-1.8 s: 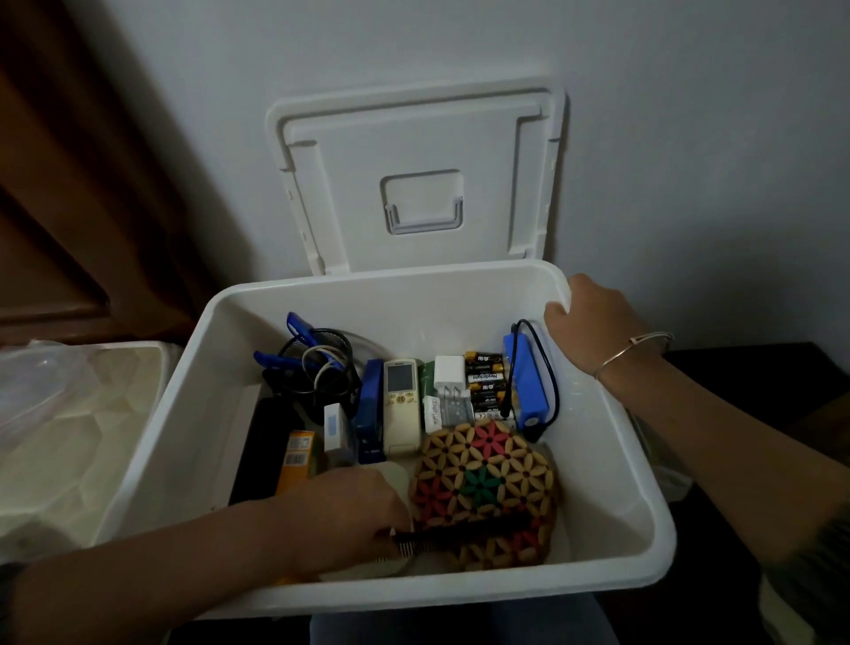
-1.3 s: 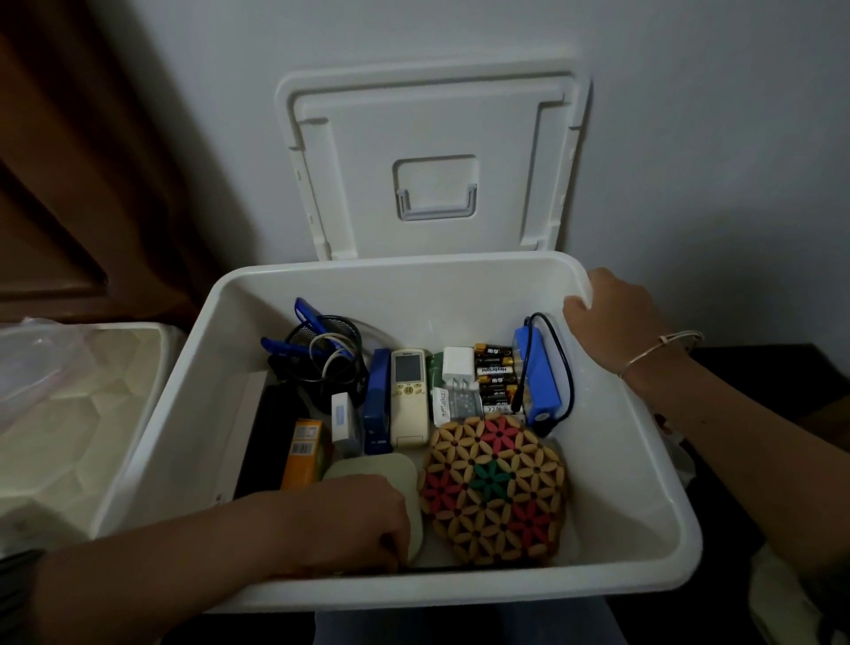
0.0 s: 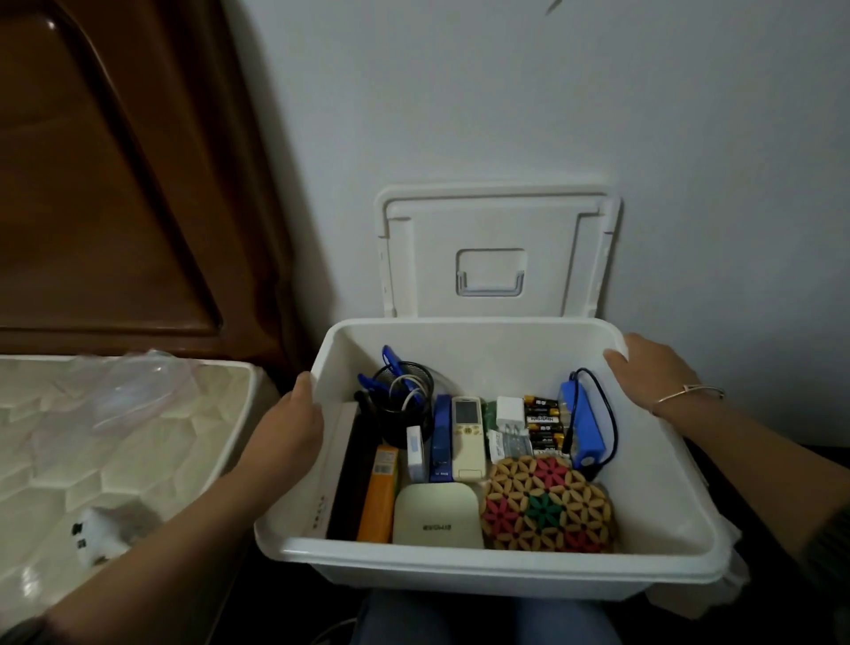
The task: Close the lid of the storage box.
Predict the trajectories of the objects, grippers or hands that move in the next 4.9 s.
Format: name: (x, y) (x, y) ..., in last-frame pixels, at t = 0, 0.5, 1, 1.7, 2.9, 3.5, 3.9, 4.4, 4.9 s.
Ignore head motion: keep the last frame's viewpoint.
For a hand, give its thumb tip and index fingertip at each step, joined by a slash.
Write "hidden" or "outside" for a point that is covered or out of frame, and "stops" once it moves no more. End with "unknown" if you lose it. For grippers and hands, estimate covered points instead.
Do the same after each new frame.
white box lid with gray handle: (491, 262) (491, 262) (491, 261) (491, 263) (486, 130) (458, 346) (468, 398) (475, 419) (476, 422)
left hand: (314, 400)/(313, 378) (364, 267)/(348, 260) (403, 263)/(382, 266) (401, 270)/(377, 265) (257, 224)/(211, 160) (214, 334)/(197, 306) (286, 407)/(273, 384) (284, 445)/(290, 415) (297, 427)/(292, 395)
right hand: (609, 346)/(622, 352) (631, 276)/(655, 273) (584, 289)/(604, 278) (583, 295)/(589, 284) (729, 229)/(795, 139) (687, 357)/(698, 314) (650, 421)/(659, 376) (658, 465)/(657, 409) (672, 459)/(667, 417)

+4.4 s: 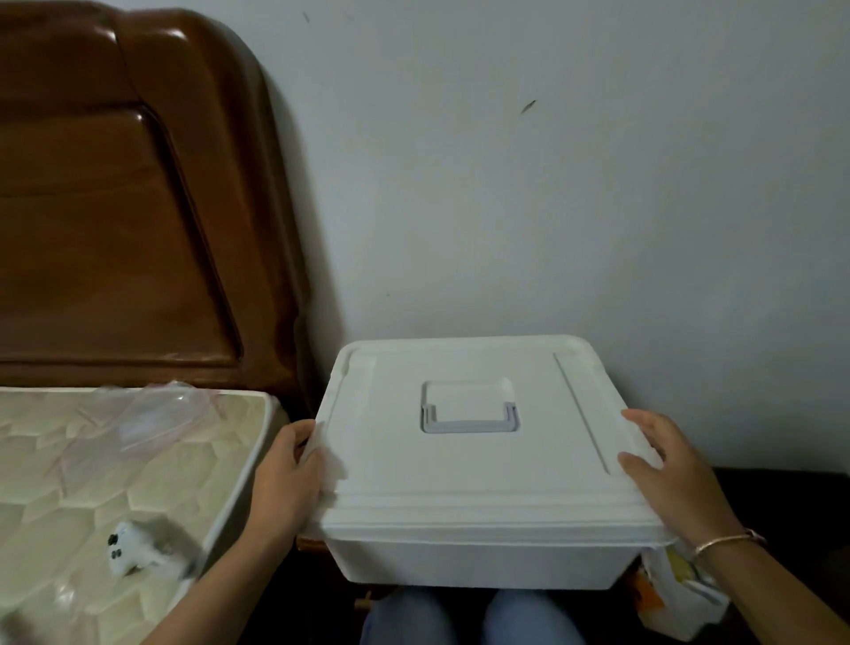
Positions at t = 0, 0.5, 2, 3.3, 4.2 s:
left hand: (315, 451)/(321, 425) (324, 438)/(319, 412) (340, 399)/(324, 418) (328, 415)/(332, 404) (340, 453)/(327, 423)
right hand: (624, 461)/(621, 415) (636, 457)/(631, 424) (589, 398)/(606, 422) (607, 387)/(630, 404) (602, 455)/(625, 417)

